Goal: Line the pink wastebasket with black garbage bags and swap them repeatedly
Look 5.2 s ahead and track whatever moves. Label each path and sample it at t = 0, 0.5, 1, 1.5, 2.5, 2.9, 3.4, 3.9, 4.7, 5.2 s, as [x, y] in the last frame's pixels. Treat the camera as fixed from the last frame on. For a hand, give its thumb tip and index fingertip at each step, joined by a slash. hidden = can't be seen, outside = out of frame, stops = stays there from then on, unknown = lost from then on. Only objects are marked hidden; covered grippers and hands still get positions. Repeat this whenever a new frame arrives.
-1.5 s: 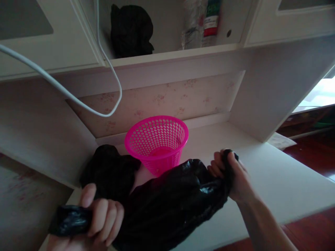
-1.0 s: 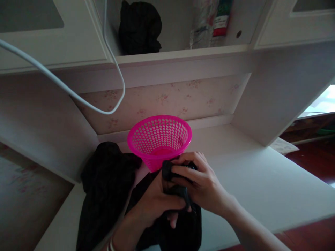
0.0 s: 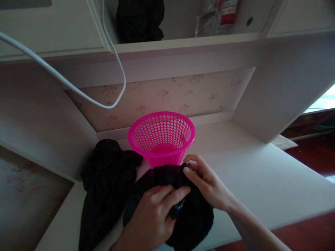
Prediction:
black garbage bag with long ends: [175, 206] [172, 204] [174, 208] [165, 198] [168, 205] [169, 205] [180, 205] [267, 180] [256, 173] [247, 168]
left hand: [177, 207]/[192, 192] [176, 186]/[176, 179] [167, 185]/[175, 183] [129, 179]/[133, 181] [159, 199]/[152, 187] [160, 198]/[153, 187] [170, 205]/[165, 189] [167, 207]/[167, 193] [123, 190]/[115, 183] [108, 202]/[109, 197]
right hand: [184, 173]/[182, 170] [175, 195]/[176, 185] [191, 194]/[187, 198] [220, 179]/[217, 183] [174, 214]/[166, 182] [175, 208]/[170, 186] [196, 199]/[194, 191] [279, 156]/[284, 153] unknown

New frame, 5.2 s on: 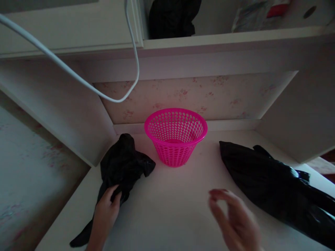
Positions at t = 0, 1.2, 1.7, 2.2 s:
black garbage bag: [120, 174] [162, 197] [164, 198] [208, 194]
left hand: [119, 191]/[119, 186] [138, 203]/[138, 196] [135, 208]/[136, 206] [119, 224]/[135, 199]
right hand: [197, 202]/[197, 194] [208, 183]/[200, 183] [198, 188]/[195, 176] [288, 177]/[271, 154]

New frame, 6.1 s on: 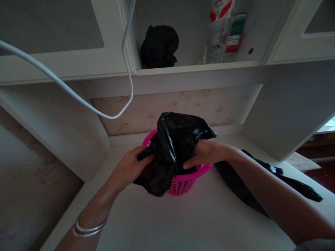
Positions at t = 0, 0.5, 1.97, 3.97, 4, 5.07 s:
black garbage bag: [173, 150] [172, 154] [174, 155] [175, 169] [174, 171] [167, 180]
left hand: [156, 153]/[155, 150] [151, 151]/[149, 148] [145, 141]/[146, 145] [153, 199]/[162, 211] [147, 198]/[159, 210] [152, 228]/[166, 236]

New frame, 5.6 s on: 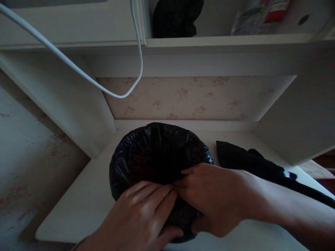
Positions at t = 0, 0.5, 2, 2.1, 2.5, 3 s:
black garbage bag: [160, 167] [154, 169] [152, 165] [152, 165] [150, 158] [154, 162]
left hand: [179, 232]/[175, 199] [122, 198]/[149, 199] [156, 199]/[151, 191] [150, 198]/[147, 189] [171, 210]/[164, 177] [133, 195]/[141, 205]
right hand: [194, 232]/[178, 203] [189, 228]/[160, 194] [180, 225]/[157, 182] [182, 223]/[157, 179] [179, 198]/[162, 178] unknown

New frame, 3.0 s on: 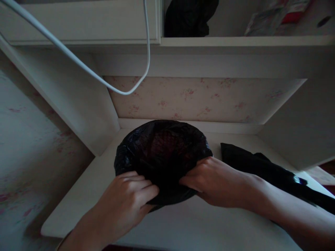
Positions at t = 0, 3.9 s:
pink plastic wastebasket: [163, 164] [171, 177]
black garbage bag: [163, 162] [167, 175]
left hand: [143, 195]/[151, 205] [146, 218]/[158, 224]

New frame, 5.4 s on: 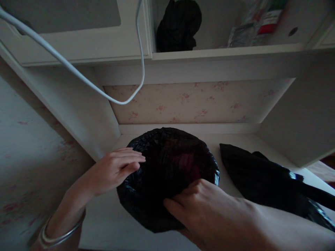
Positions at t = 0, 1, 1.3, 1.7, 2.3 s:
black garbage bag: [167, 176] [169, 170] [166, 168] [167, 169] [175, 168]
left hand: [140, 168]/[146, 163] [148, 218]/[147, 209] [150, 213]/[151, 206] [143, 198]/[149, 208] [148, 209]/[160, 179]

